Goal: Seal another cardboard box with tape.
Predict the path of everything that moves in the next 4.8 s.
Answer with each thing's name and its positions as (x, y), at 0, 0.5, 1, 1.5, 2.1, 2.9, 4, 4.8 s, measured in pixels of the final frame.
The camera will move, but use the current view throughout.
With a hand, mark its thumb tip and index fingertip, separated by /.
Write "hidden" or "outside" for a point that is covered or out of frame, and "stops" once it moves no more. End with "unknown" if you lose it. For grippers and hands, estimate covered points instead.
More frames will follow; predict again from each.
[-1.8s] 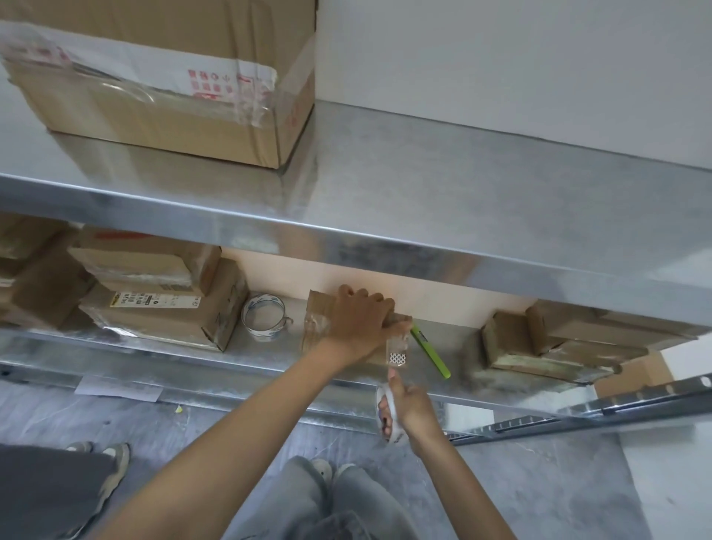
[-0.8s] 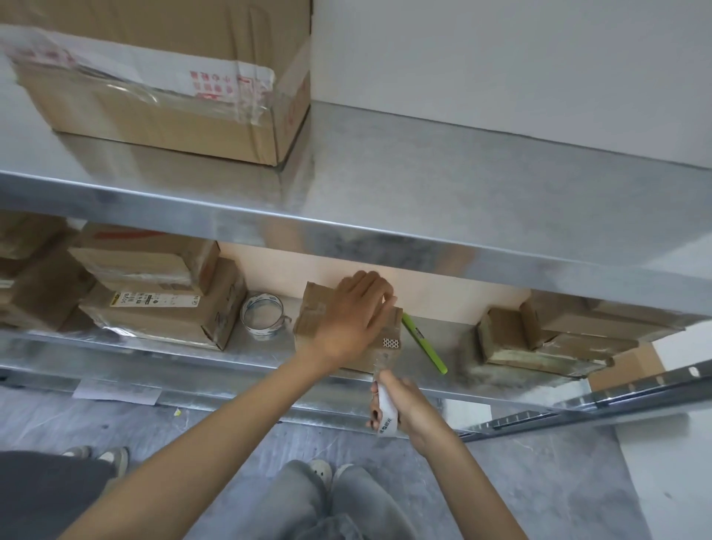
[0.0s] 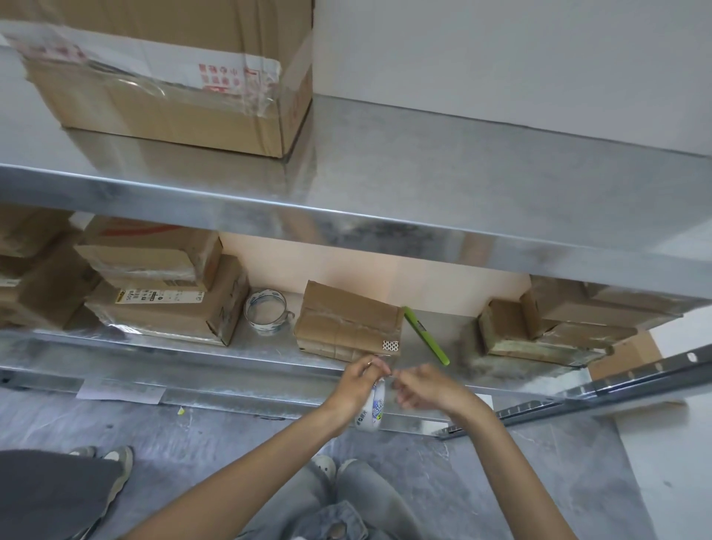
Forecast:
plain brown cardboard box: (348, 322) (343, 307) stops
roll of clear tape: (372, 405) (374, 374) (379, 378) (382, 366) (378, 385) (379, 388) (370, 381) (362, 377)
green utility knife: (426, 336) (420, 329) (415, 323) (413, 312) (436, 309) (419, 329) (420, 326) (383, 326)
left hand: (379, 367)/(389, 374) (394, 338)/(398, 347) (392, 346)/(387, 340) (392, 331)/(392, 330) (388, 342)/(387, 348) (387, 349)/(385, 355) (385, 350)/(381, 351) (380, 351)/(377, 353)
right hand: (392, 373)/(393, 390) (365, 310)/(370, 281) (426, 307)/(426, 309) (417, 318)/(423, 321) (435, 295)/(420, 283) (413, 320)/(413, 332) (420, 316)/(425, 330) (370, 335)/(374, 305)

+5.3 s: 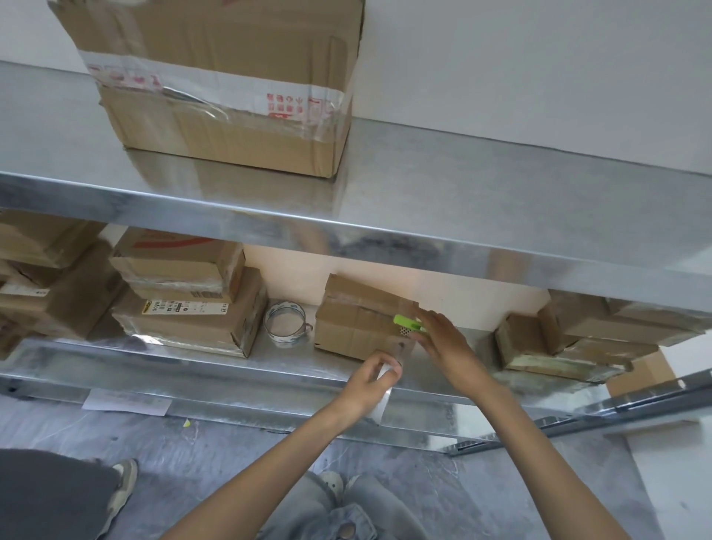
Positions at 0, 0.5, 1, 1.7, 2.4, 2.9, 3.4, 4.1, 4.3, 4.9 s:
roll of clear tape: (382, 394) (397, 385) (401, 380) (412, 360) (420, 331) (419, 337) (427, 339) (443, 343) (446, 344) (451, 346)
green utility knife: (416, 326) (447, 315) (437, 354) stops
left hand: (397, 370)/(400, 370) (415, 358)/(416, 357) (417, 353)/(415, 353) (433, 340)/(430, 332) (440, 345)/(417, 303) (439, 354)/(418, 306) (454, 371)/(426, 297) (390, 315)/(387, 291) (393, 313)/(386, 296) (385, 335)/(378, 321)
right hand: (411, 333)/(407, 310) (442, 315)/(436, 332) (446, 330)/(438, 324) (418, 329)/(423, 325) (435, 314)/(446, 306) (431, 324)/(435, 306) (441, 323)/(437, 300) (438, 349)/(434, 339) (435, 354)/(438, 342) (400, 347)/(404, 296)

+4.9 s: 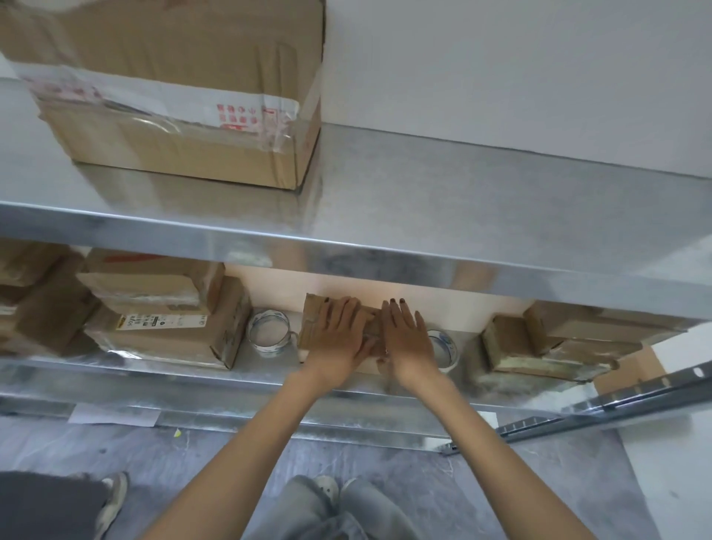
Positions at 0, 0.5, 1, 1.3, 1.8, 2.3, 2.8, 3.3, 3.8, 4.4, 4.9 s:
plain brown cardboard box: (352, 334) (346, 359) (351, 348) (352, 347) (349, 344) (355, 345) (353, 354) (350, 349) (349, 351) (384, 355) (551, 496)
left hand: (370, 342)/(362, 328) (358, 392)/(368, 322) (365, 383)/(374, 311) (372, 380)/(370, 309) (372, 373)/(366, 295) (361, 379)/(377, 317) (360, 394)/(354, 330) (347, 386)/(361, 325) (319, 335)/(299, 325) (306, 352)/(304, 341) (363, 524)/(354, 403)
right hand: (385, 353)/(389, 301) (389, 415)/(385, 356) (379, 407)/(383, 354) (374, 385)/(378, 323) (381, 399)/(380, 335) (382, 381)/(391, 328) (369, 376)/(382, 316) (372, 421)/(381, 357) (397, 348)/(398, 342) (465, 373)/(456, 346) outside

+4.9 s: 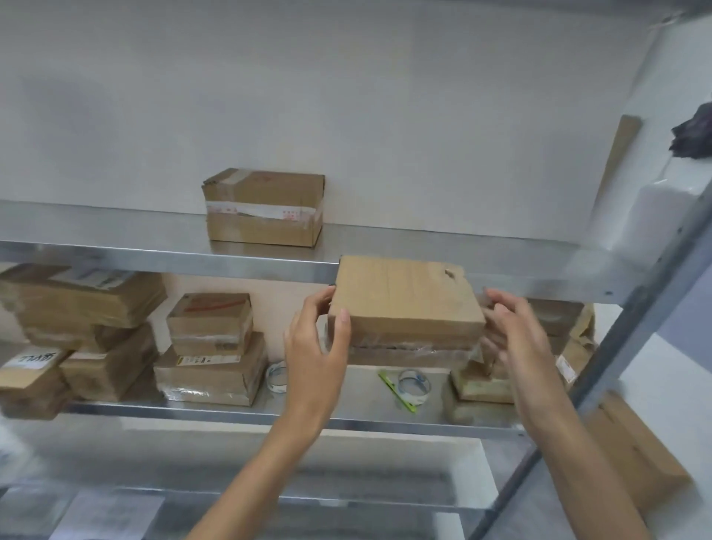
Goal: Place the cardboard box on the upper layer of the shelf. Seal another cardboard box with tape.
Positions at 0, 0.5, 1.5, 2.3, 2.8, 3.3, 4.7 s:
plain brown cardboard box: (406, 308) (413, 215) (376, 216) stops
small cardboard box with red stripe: (210, 323) (210, 323) (210, 323) (210, 323) (210, 323) (214, 317) (347, 365)
left hand: (342, 307)/(339, 287) (351, 183)/(348, 186) (332, 212)/(326, 186) (316, 322)/(334, 307) (209, 326)/(206, 299) (183, 321)/(180, 310) (316, 362)/(316, 353)
right hand: (497, 305)/(480, 289) (473, 200)/(485, 177) (414, 224)/(426, 192) (393, 297)/(376, 290) (305, 329)/(287, 324) (240, 341)/(234, 322) (386, 373)/(377, 366)

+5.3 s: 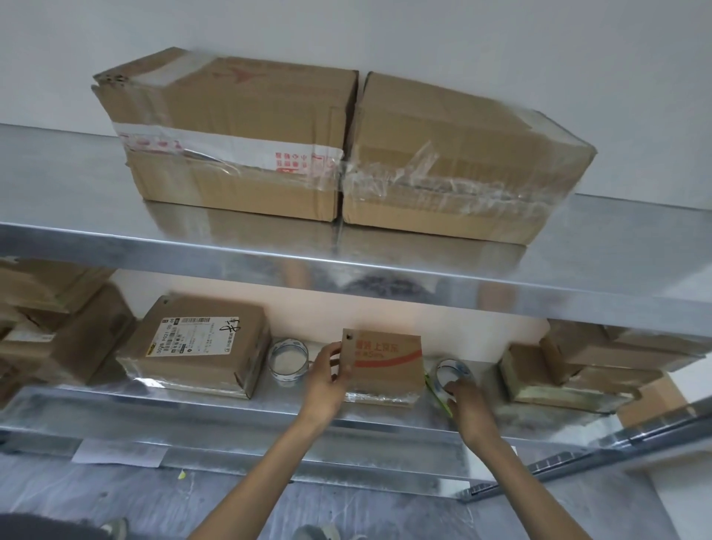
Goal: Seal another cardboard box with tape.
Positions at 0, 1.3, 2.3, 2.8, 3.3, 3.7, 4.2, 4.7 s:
roll of clear tape: (451, 379) (383, 331) (346, 419) (342, 416) (352, 422) (356, 427) stops
left hand: (348, 362)/(345, 345) (373, 294)/(373, 300) (347, 313)/(352, 313) (346, 319)/(355, 320) (357, 332)/(354, 329) (345, 330)/(357, 339) (366, 381)/(365, 341) (369, 351)/(362, 340)
right hand: (453, 401)/(445, 391) (378, 328)/(369, 334) (347, 385)/(330, 420) (344, 383)/(326, 415) (346, 387)/(337, 417) (352, 390)/(343, 421) stops

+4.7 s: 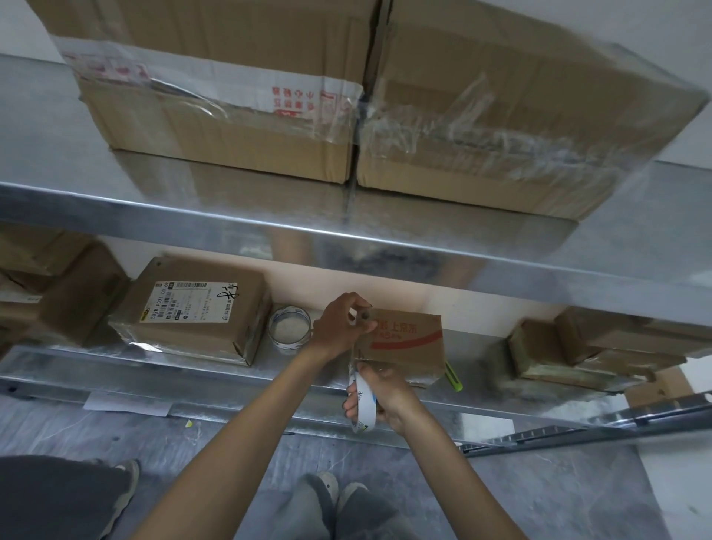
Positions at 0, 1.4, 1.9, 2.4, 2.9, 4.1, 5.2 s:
roll of clear tape: (364, 402) (366, 400) (369, 402) (369, 397) (374, 392) (362, 395) (365, 422)
left hand: (375, 323)/(368, 311) (373, 341)/(369, 306) (368, 306)/(367, 310) (391, 357)/(380, 294) (394, 351)/(376, 296) (373, 301)/(373, 305) (375, 308)/(362, 319)
right hand: (356, 362)/(348, 394) (358, 359)/(349, 393) (359, 361)/(351, 392) (366, 363)/(353, 392) (372, 375)/(351, 392) (357, 365)/(342, 399) (354, 381)/(349, 421)

